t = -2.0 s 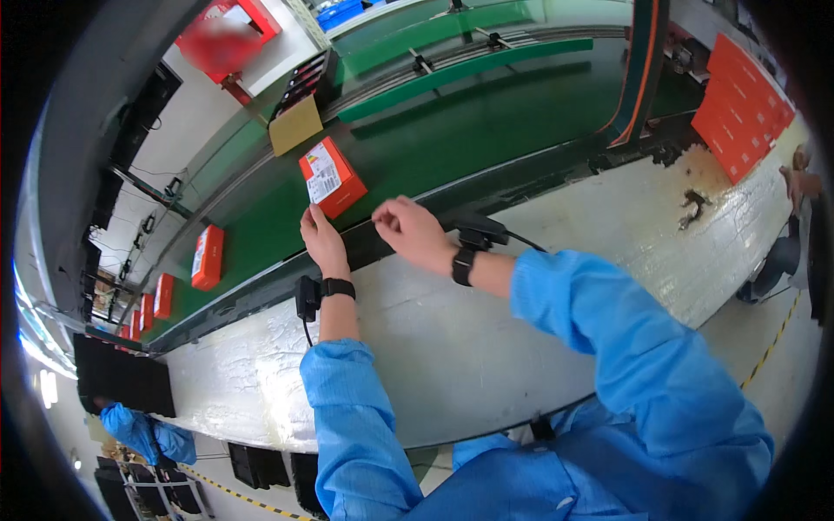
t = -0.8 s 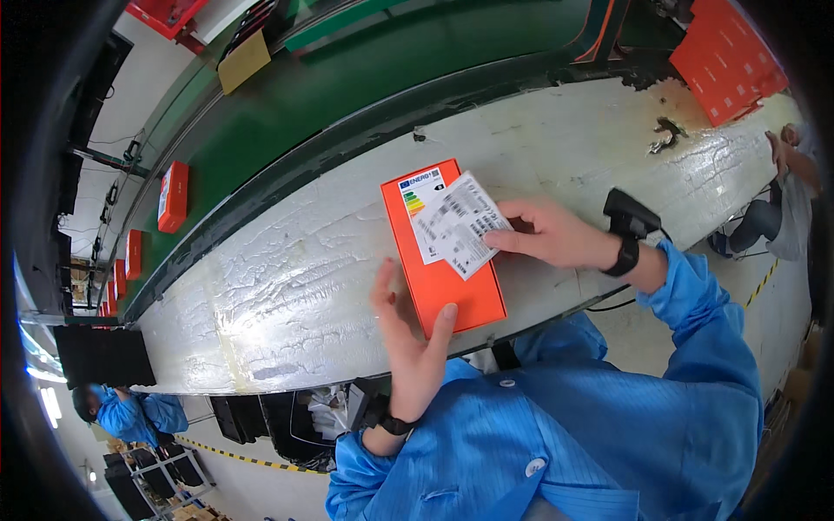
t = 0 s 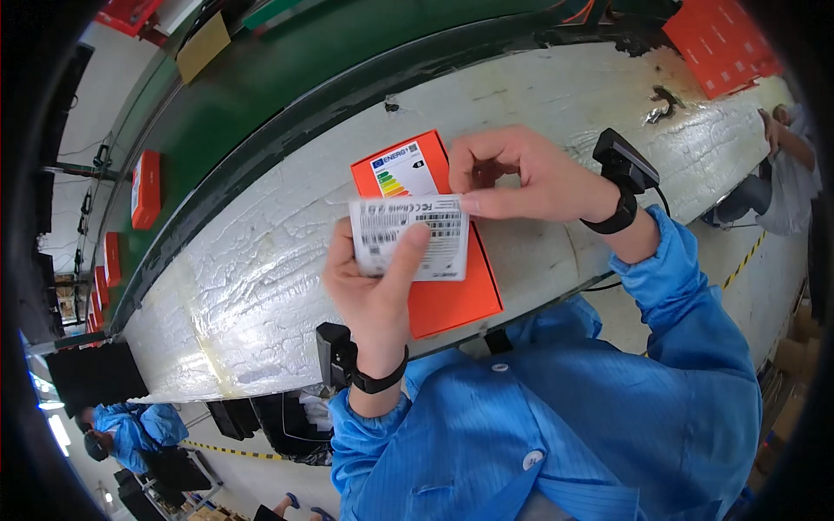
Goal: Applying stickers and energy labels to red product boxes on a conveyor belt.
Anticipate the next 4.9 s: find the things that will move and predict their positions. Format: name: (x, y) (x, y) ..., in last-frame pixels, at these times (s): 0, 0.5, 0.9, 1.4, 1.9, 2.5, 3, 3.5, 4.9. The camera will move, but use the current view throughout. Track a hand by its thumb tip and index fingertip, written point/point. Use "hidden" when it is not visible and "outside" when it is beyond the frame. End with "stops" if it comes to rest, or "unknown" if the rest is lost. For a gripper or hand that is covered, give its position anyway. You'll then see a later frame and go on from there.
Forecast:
white barcode sticker: (409, 237) (465, 286) (476, 293) (418, 295) (424, 301) (439, 276) (451, 281) (451, 281) (456, 288)
left hand: (409, 228)/(386, 213) (467, 277)/(452, 266) (476, 275)/(457, 227) (428, 285)/(406, 301) (289, 401)/(272, 403) (402, 287)/(394, 285) (414, 284)/(409, 290) (415, 287)/(406, 292) (397, 277)/(380, 298)
right hand: (460, 216)/(450, 204) (473, 234)/(467, 230) (482, 256)/(476, 259) (471, 243)/(478, 229) (503, 296)/(446, 276) (484, 241)/(490, 243) (475, 248)/(503, 250) (479, 256)/(512, 252) (475, 267)/(501, 253)

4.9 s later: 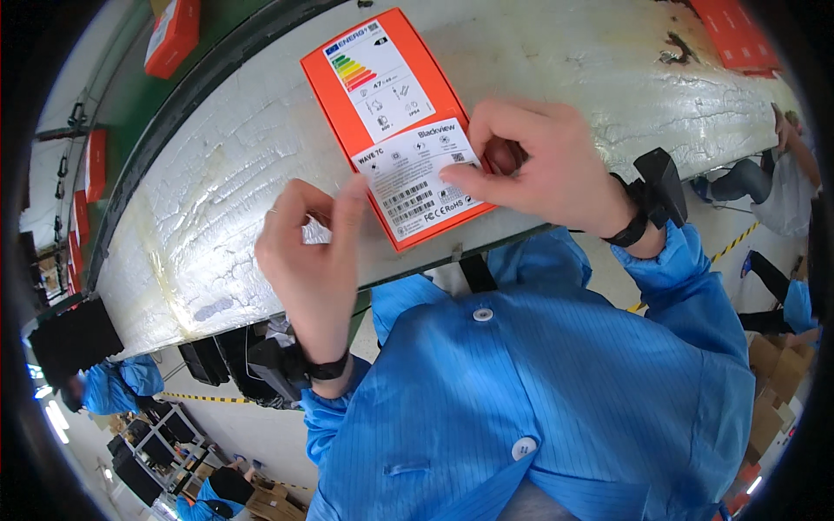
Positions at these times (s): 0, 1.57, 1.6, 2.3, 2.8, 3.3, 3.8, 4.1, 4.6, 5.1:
red product box: (397, 130) outside hidden hidden hidden hidden hidden hidden hidden hidden
red product box: (172, 35) (172, 35) (172, 35) outside (372, 85) stops
white barcode sticker: hidden outside outside outside (368, 56) (352, 98) (416, 142) (337, 114) outside (375, 104)
left hand: (355, 183)/(335, 210) (313, 130)/(290, 107) (309, 120)/(284, 97) (287, 28)/(249, 7) (416, 160)/(294, 101) (356, 117)/(346, 106) (427, 157)/(410, 104) (373, 109)/(362, 85) (236, 338)/(239, 351) (319, 175)/(307, 165)
right hand: (451, 173)/(485, 160) outside outside (397, 51)/(406, 41) (403, 62)/(397, 54) (414, 59)/(410, 66) (452, 125)/(442, 134) (438, 40)/(437, 65) outside (441, 64)/(444, 68)

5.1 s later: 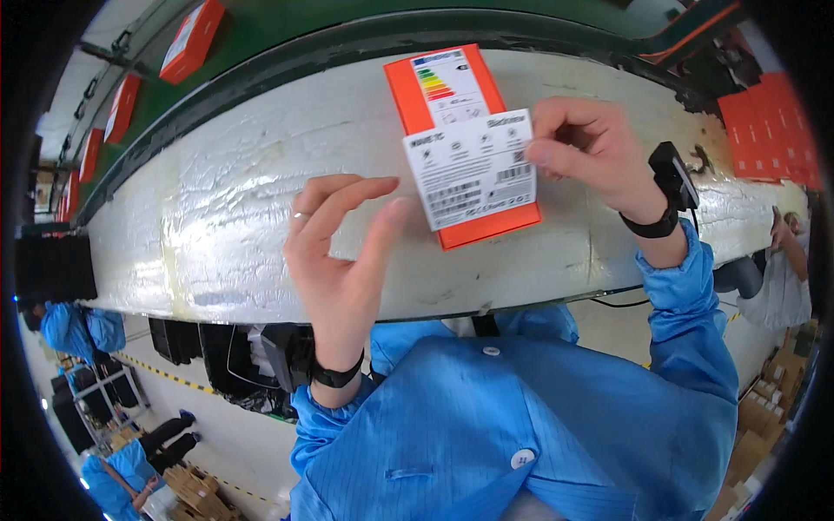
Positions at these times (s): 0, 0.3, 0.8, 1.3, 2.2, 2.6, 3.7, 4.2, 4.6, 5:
red product box: (461, 146) (461, 146) (461, 146) (461, 146) (461, 146) (475, 149) outside outside hidden hidden
red product box: (192, 40) (192, 40) (192, 40) (192, 40) (192, 40) (192, 40) outside (388, 79) (452, 134) (452, 134)
white barcode sticker: (472, 169) (477, 172) (473, 186) (472, 187) (469, 189) (530, 166) outside hidden hidden hidden
white barcode sticker: hidden hidden hidden hidden hidden outside outside (383, 88) (503, 149) (523, 186)
left hand: (394, 211)/(383, 197) (423, 199)/(416, 202) (420, 205)/(413, 210) (424, 207)/(414, 214) (425, 145)/(388, 158) (398, 137)/(361, 155) (308, 1)/outside (399, 178)/(355, 111) (464, 253)/(391, 149) (408, 179)/(406, 159)
right hand: (531, 154)/(528, 154) (515, 155)/(521, 165) (502, 162)/(525, 177) (502, 166)/(525, 178) (510, 137)/(548, 138) (527, 191)/(522, 104) (512, 152)/(504, 116) (510, 145)/(511, 116) (489, 154)/(497, 152) (481, 205)/(462, 168)

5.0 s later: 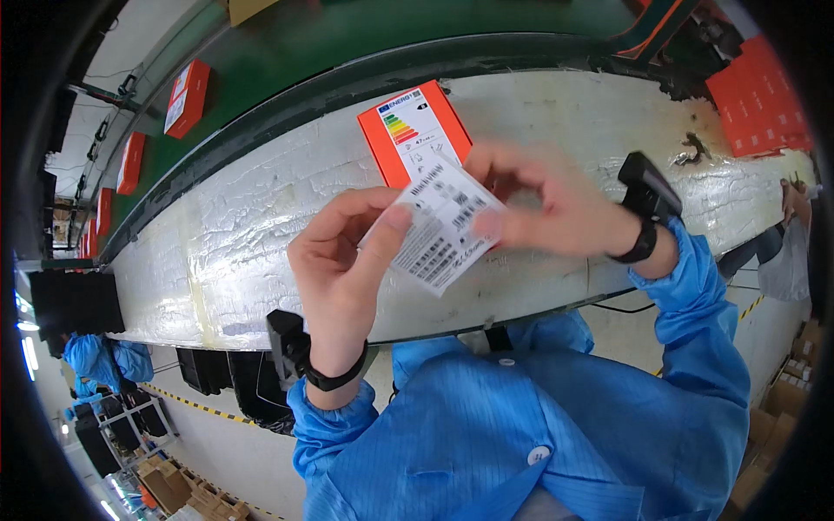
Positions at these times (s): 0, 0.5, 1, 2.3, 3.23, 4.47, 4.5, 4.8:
red product box: (424, 163) (424, 163) (424, 163) (424, 163) (424, 163) (424, 163) (424, 163) (441, 173)
white barcode sticker: (437, 225) (456, 274) (476, 303) (444, 217) stops
left hand: (398, 215)/(396, 197) (421, 248)/(418, 229) (449, 295)/(446, 242) (386, 279)/(373, 259) (412, 237)/(407, 243) (383, 195)/(368, 204) (370, 176)/(358, 180) (385, 140)/(366, 130)
right hand: (461, 230)/(444, 199) (481, 227)/(473, 229) (482, 267)/(466, 266) (490, 202)/(490, 206) (475, 206)/(498, 213) (481, 188)/(512, 178) (484, 178)/(514, 168) (447, 264)/(417, 191)

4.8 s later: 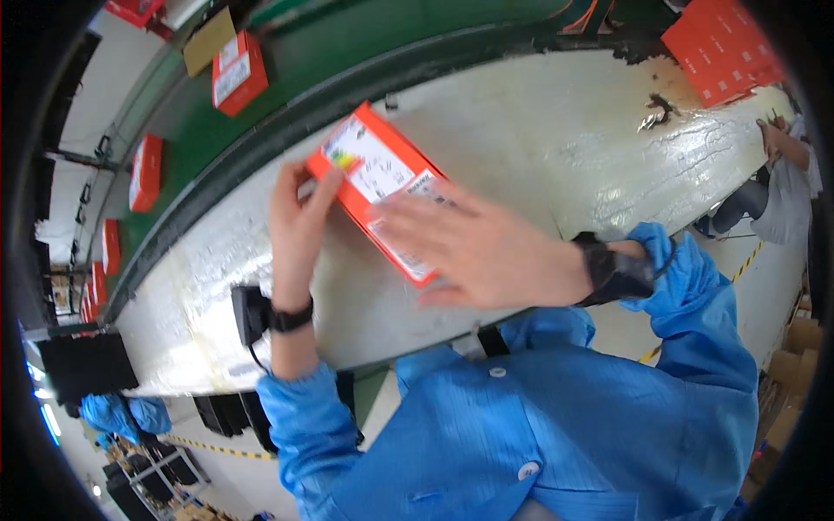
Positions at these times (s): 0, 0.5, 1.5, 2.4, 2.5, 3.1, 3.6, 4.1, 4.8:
red product box: (387, 193) (448, 127) hidden hidden hidden hidden hidden hidden hidden
red product box: (240, 74) (240, 74) (388, 153) (404, 186) stops
white barcode sticker: (231, 81) (231, 81) (413, 205) (418, 257) (418, 258) (404, 279) (416, 204) (399, 234) (414, 223)
left hand: (341, 168)/(324, 160) (361, 194)/(344, 184) (445, 241)/(402, 193) (419, 244)/(401, 241) (420, 243)/(399, 237) (430, 269)/(397, 298) (261, 393)/(238, 400) (374, 253)/(373, 259) (383, 237)/(382, 245)
right hand: (415, 279)/(370, 215) (473, 169)/(410, 127) (434, 189)/(453, 174) (456, 212)/(452, 218) (455, 213)/(448, 221) (454, 248)/(469, 242) (478, 159)/(479, 159) (445, 199)/(455, 201) (448, 197)/(465, 204)

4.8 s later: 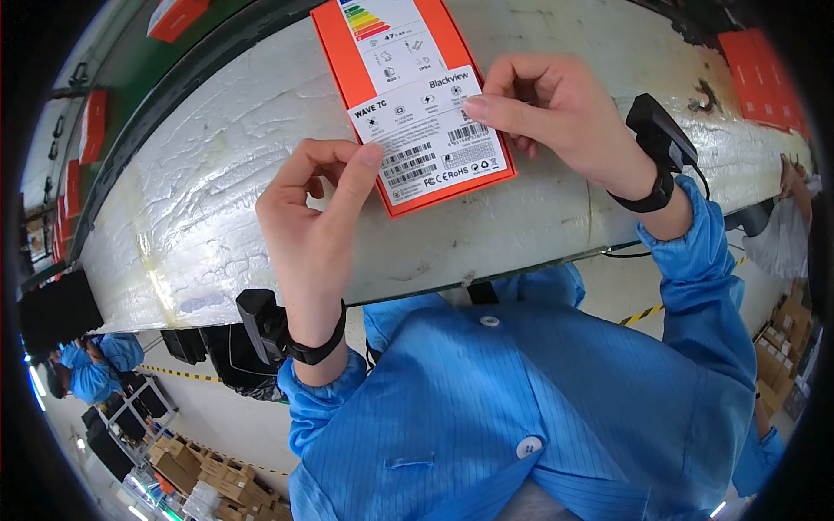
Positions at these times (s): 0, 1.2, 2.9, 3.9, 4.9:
red product box: (177, 16) (177, 16) outside (408, 111) (408, 111)
white barcode sticker: hidden hidden outside (417, 146) (463, 203)
left hand: (369, 151)/(366, 162) (336, 55)/(312, 44) outside (459, 215)/(317, 110) (489, 203)/(479, 161)
right hand: (471, 110)/(487, 126) (471, 123)/(492, 125) (483, 35)/outside (459, 113)/(492, 102) (501, 171)/(479, 178)

